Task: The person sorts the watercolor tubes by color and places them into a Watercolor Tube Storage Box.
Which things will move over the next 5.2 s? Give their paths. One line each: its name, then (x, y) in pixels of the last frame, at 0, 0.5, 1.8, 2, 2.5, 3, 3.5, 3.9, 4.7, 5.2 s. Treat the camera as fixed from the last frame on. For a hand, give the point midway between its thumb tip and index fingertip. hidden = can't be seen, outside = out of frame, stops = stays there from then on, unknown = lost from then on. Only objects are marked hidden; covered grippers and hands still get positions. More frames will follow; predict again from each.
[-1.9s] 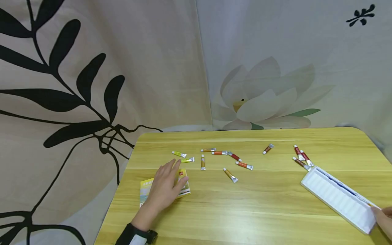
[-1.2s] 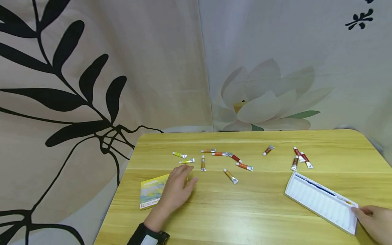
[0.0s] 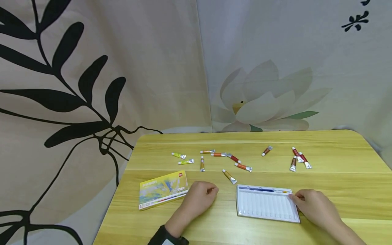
white plastic paint tube tray: (267, 203) (251, 203) (245, 201) stops
left hand: (215, 191) (218, 199) (213, 189) (207, 171) (198, 164) (200, 165) (202, 164) (208, 167) (219, 193) (217, 203)
right hand: (290, 200) (273, 198) (267, 200) (268, 201) (268, 201) (267, 201) (268, 202) stops

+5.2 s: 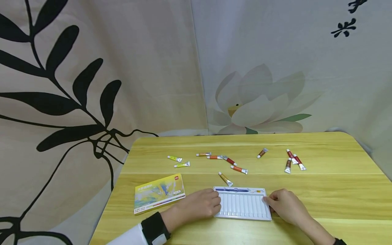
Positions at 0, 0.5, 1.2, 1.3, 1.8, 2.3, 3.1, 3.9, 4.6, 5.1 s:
left hand: (213, 206) (213, 207) (211, 208) (212, 209) (214, 209) (214, 208) (214, 206) (219, 181) stops

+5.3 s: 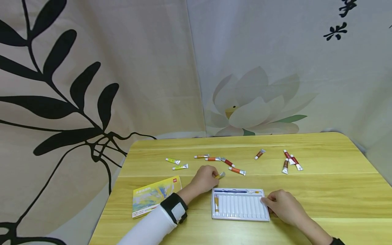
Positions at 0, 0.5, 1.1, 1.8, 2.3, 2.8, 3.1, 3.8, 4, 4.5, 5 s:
ochre paint tube: (219, 177) (213, 174) (214, 188) (217, 201) (218, 201) stops
left hand: (215, 179) (213, 174) (212, 189) (215, 204) (216, 203) (216, 206) stops

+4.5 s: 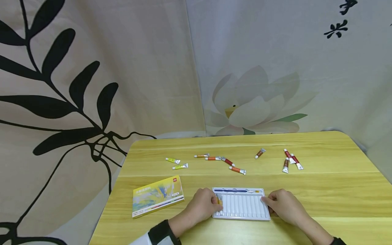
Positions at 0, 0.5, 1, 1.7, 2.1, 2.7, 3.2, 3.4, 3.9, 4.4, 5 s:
left hand: (216, 210) (216, 208) (216, 209) (215, 208) (211, 193) (206, 167) (202, 158) (201, 159) (200, 159) (197, 165) (197, 161)

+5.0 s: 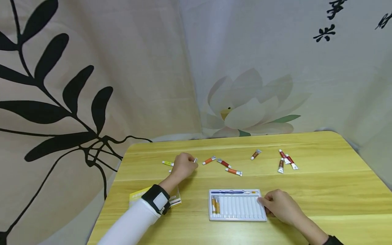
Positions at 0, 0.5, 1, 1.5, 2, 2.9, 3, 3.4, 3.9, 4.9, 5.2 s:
ochre paint tube: (194, 162) (202, 171) (214, 189) (220, 200) (220, 201) stops
left hand: (194, 163) (202, 173) (212, 192) (214, 206) (216, 205) (217, 213) (217, 214) (216, 212) stops

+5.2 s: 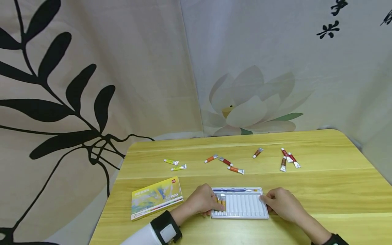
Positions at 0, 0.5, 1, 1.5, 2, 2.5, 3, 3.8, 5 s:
lemon yellow paint tube: (179, 168) (179, 168) (179, 168) (179, 168) (180, 167) (180, 167) (184, 164) (211, 183) hidden
left hand: (216, 210) (216, 210) (209, 194) (186, 168) (178, 168) (177, 171) (184, 164) (209, 187) (220, 206)

